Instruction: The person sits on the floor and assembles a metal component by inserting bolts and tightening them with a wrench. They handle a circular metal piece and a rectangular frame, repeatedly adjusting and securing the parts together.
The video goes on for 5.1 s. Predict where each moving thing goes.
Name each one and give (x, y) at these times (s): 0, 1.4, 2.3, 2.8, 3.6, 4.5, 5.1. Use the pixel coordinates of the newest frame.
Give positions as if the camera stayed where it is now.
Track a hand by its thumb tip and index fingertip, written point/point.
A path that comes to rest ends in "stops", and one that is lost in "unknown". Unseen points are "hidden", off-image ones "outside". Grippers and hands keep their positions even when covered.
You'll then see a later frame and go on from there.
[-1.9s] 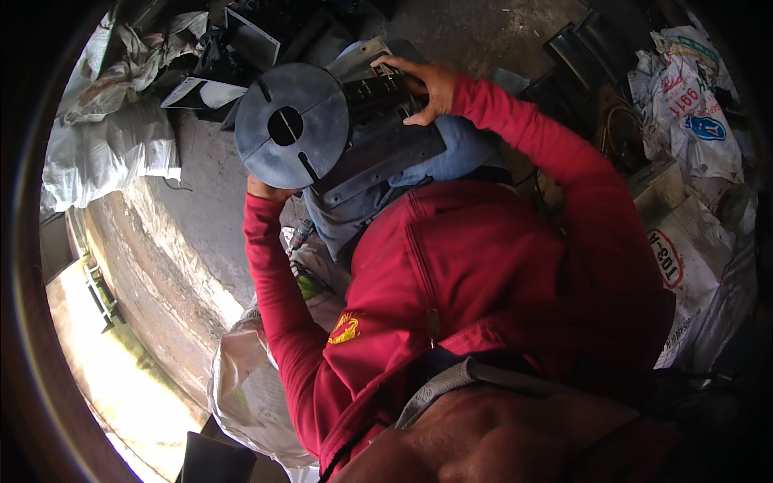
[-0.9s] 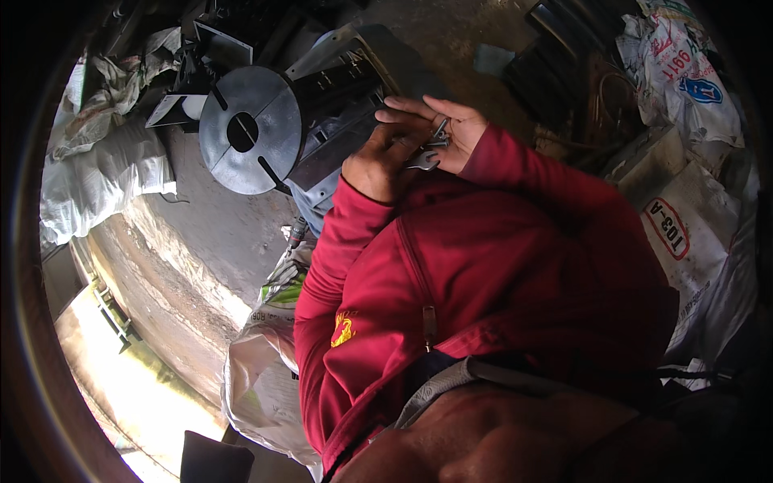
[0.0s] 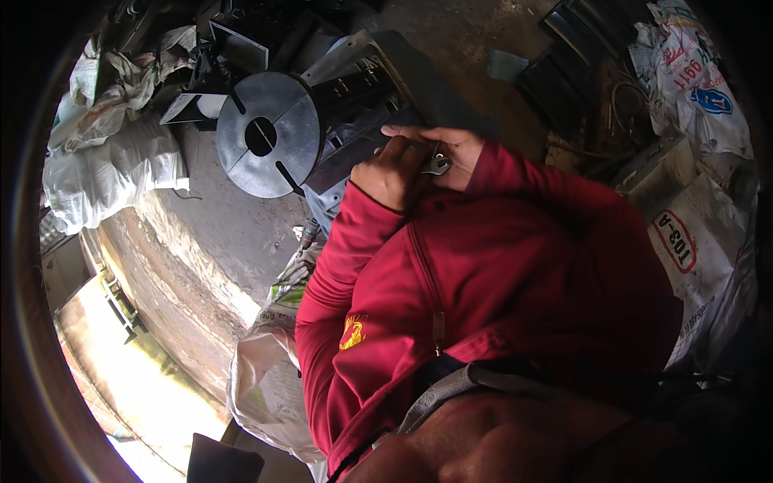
silver combination wrench: (430, 167) (383, 175) (364, 165) (387, 137) (402, 139) (406, 129) (368, 185)
small silver bolt: (440, 158) hidden hidden hidden hidden hidden (388, 110)
left hand: (422, 173)/(428, 146) (399, 176)/(390, 172) (380, 143)/(366, 134) (387, 127)/(381, 114) (390, 120)/(396, 112) (391, 119)/(397, 101) (377, 190)/(376, 175)
right hand: (424, 133)/(389, 137) (403, 111)/(408, 118) (410, 97)/(416, 112) (410, 102)/(427, 122) (406, 107)/(426, 126) (400, 102)/(407, 118) (397, 99)/(411, 120)

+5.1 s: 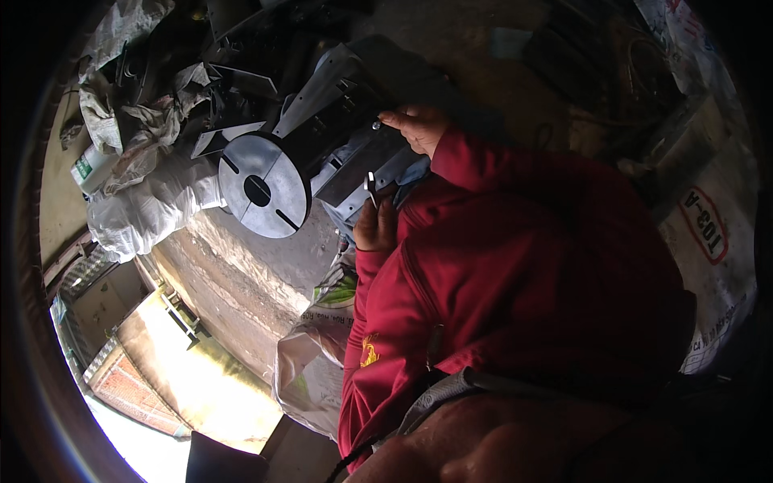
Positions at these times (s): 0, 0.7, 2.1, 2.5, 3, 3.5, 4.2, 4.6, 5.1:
silver combination wrench: (373, 197) (361, 139) (370, 145) (378, 133) (366, 134) (366, 132) (369, 126) (360, 124) (359, 125)
left hand: (382, 201)/(381, 186) (360, 161)/(351, 126) (373, 144)/(367, 120) (377, 130)/(370, 115) (357, 158)/(352, 129) (359, 160)/(355, 127) (354, 165)/(353, 126) (355, 163)/(345, 127) (358, 164)/(354, 127)

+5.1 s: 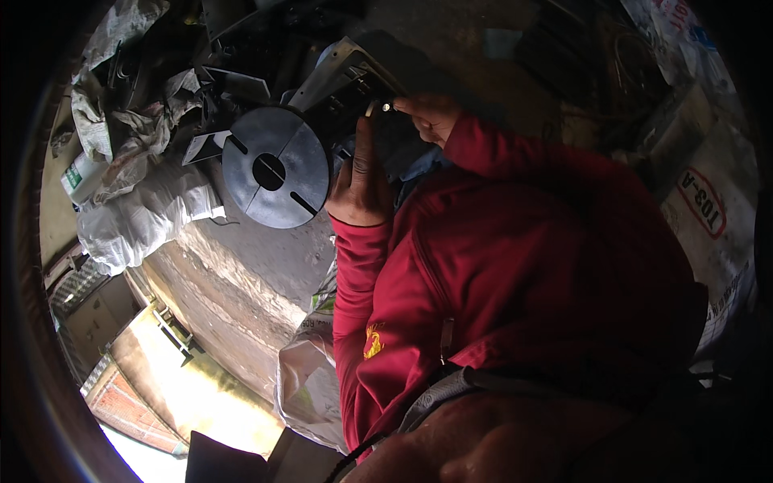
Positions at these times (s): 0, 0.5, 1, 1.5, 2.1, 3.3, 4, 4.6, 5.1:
metal frame assembly with slotted disc: (320, 138) (321, 138) (328, 138) (326, 135) (326, 135) (331, 131) stops
silver combination wrench: (366, 117) (388, 124) (404, 118) (403, 116) (398, 112) (401, 113) stops
left hand: (364, 159)/(363, 117) (388, 125)/(378, 110) (403, 121)/(393, 104) (401, 124)/(391, 105) (398, 121)/(387, 107) (402, 121)/(389, 103) (400, 121)/(389, 102) (402, 123)/(391, 104) (403, 123)/(393, 108)
right hand: (398, 104)/(419, 119) (401, 103)/(414, 118) (412, 105)/(397, 105) (408, 102)/(405, 111) (408, 101)/(406, 111) (411, 98)/(402, 106) (414, 98)/(405, 106) (408, 94)/(402, 102) (408, 100)/(400, 103)

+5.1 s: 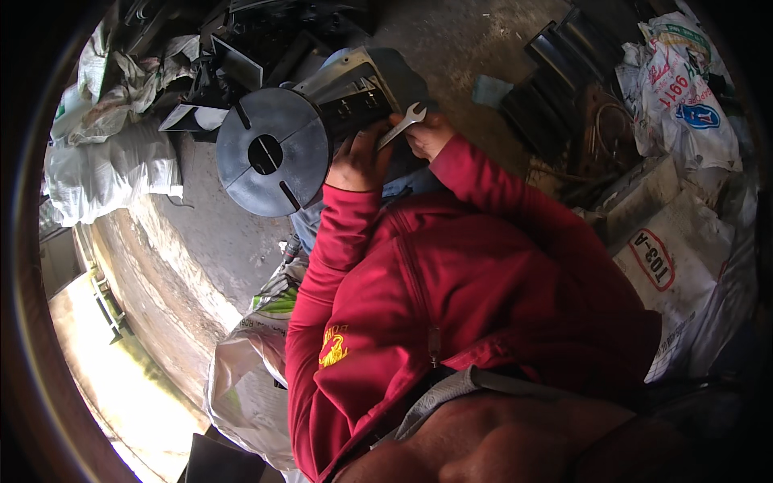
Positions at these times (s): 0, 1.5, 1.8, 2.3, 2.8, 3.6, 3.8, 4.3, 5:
silver combination wrench: (393, 133) (419, 156) (425, 153) (429, 150) (409, 171) (383, 176) (389, 176) (421, 150) (423, 148)
left hand: (388, 143)/(383, 126) (419, 151)/(432, 162) (420, 143)/(437, 154) (418, 137)/(434, 147) (406, 159)/(415, 171) (391, 148)/(403, 167) (388, 159)/(397, 173) (404, 137)/(422, 146) (407, 136)/(422, 145)
right hand: (396, 123)/(388, 124) (391, 112)/(403, 131) (390, 112)/(401, 130) (392, 113)/(400, 129) (395, 112)/(403, 128) (397, 117)/(417, 135) (395, 112)/(415, 129) (395, 110)/(409, 130) (394, 110)/(399, 131)

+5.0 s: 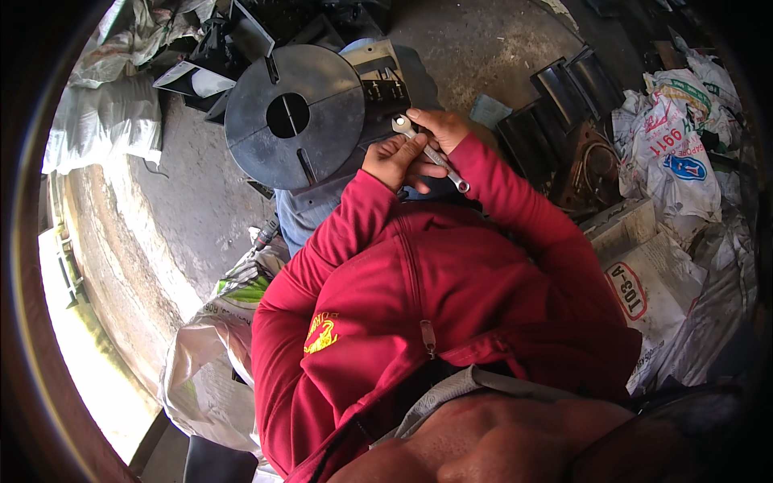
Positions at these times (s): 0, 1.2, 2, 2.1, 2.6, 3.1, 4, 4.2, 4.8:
silver combination wrench: (431, 153) (379, 176) (428, 160) (400, 172) (425, 170) (391, 173) (430, 163) (432, 160) (412, 177)
left hand: (419, 139)/(431, 150) (391, 148)/(397, 164) (412, 140)/(424, 151) (401, 143)/(410, 156) (415, 152)/(425, 162) (393, 142)/(403, 154) (428, 154)/(438, 165) (428, 148)/(439, 163) (412, 164)/(416, 176)

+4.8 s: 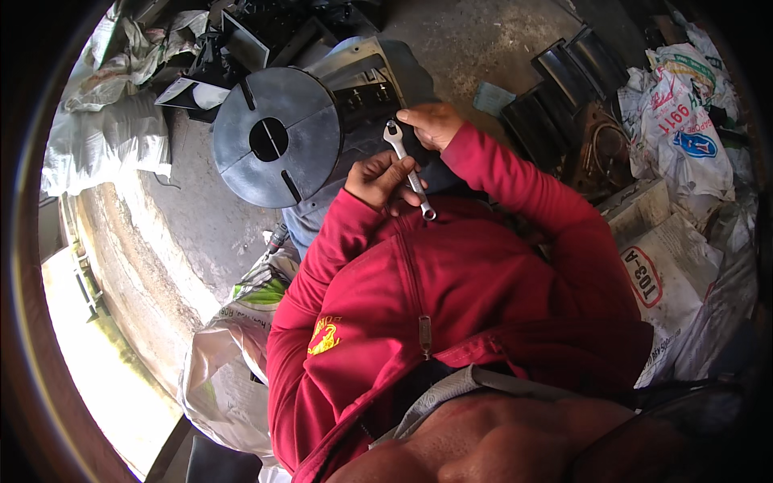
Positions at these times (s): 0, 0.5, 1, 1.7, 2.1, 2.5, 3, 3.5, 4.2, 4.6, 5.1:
silver combination wrench: (411, 173) (389, 168) (420, 165) (422, 161) (420, 164) (397, 172) (424, 152) (425, 140) (390, 175) (426, 138) (396, 162)
left hand: (408, 159)/(415, 171) (392, 151)/(399, 165) (413, 151)/(424, 163) (414, 146)/(427, 160) (411, 151)/(425, 163) (398, 159)/(408, 166) (414, 138)/(427, 146) (405, 126)/(420, 135) (386, 156)/(390, 164) (409, 125)/(426, 132) (391, 131)/(403, 148)
right hand: (399, 114)/(415, 130) (399, 112)/(416, 127) (400, 113)/(415, 130) (405, 129)/(367, 64) (393, 129)/(369, 69) (393, 124)/(368, 69) (389, 112)/(367, 64) stops

